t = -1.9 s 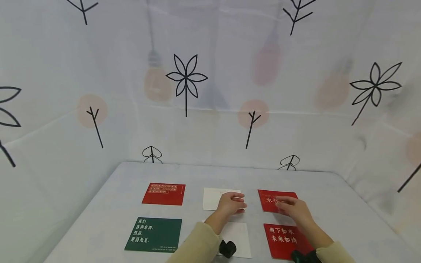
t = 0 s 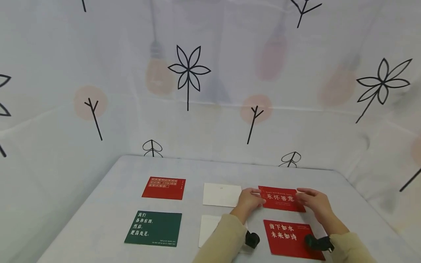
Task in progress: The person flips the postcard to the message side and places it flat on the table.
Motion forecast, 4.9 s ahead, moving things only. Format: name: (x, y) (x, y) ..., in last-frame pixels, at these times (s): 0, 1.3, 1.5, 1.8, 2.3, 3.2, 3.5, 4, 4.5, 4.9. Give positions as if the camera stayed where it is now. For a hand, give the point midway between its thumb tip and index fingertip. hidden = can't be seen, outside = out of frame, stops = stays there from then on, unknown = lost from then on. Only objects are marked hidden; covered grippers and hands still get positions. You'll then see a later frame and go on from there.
red postcard with one line of large white characters: (280, 199) (282, 198) (282, 197) (280, 194) (282, 193) stops
left hand: (270, 198) (271, 196) (270, 194) (267, 191) stops
right hand: (305, 193) (308, 199) (308, 198) (308, 196) (311, 196) stops

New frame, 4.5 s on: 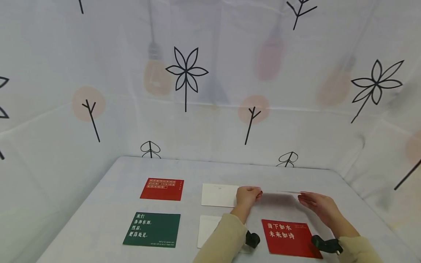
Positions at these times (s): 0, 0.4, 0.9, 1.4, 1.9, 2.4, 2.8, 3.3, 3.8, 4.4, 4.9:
red postcard with one line of large white characters: (281, 191) (281, 192) (281, 194) (280, 195) (280, 196) (279, 198) stops
left hand: (267, 190) (267, 190) (267, 190) (267, 191) (267, 197) (266, 198) (266, 200) (266, 200) (268, 199) (269, 203) (270, 207)
right hand: (310, 194) (309, 193) (309, 195) (308, 195) (307, 197) (306, 200) (305, 202) (304, 204) (307, 201) (311, 203) (311, 207)

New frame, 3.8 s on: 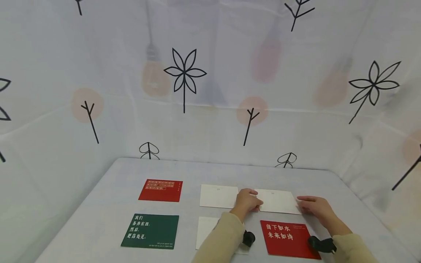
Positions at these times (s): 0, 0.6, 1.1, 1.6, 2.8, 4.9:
left hand: (266, 200) (268, 204) (269, 208) (271, 212) (271, 222) (274, 224)
right hand: (306, 202) (309, 203) (309, 208) (309, 214) (316, 228) unknown

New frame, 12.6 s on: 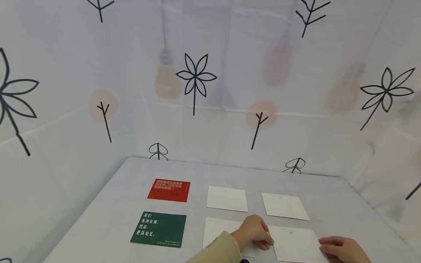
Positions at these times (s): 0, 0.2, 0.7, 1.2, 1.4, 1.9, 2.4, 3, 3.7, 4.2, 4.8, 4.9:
left hand: (276, 239) (276, 239) (275, 238) (262, 229) (256, 228) (246, 224) (233, 221) (220, 218) (207, 211) (197, 206) (183, 201) (181, 200)

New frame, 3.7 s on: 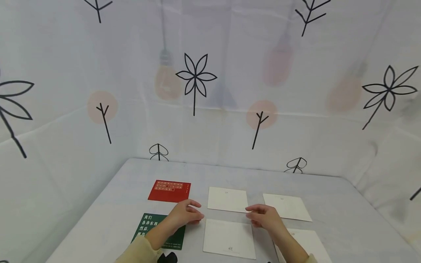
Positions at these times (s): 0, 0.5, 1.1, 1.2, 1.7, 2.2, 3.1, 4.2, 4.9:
left hand: (208, 213) (198, 208) (184, 202) (182, 202) (175, 198) (165, 193) (157, 187) (152, 188) (155, 189)
right hand: (253, 214) (242, 209) (230, 205) (227, 205) (218, 204) (212, 200) (200, 192) (198, 191) (194, 193)

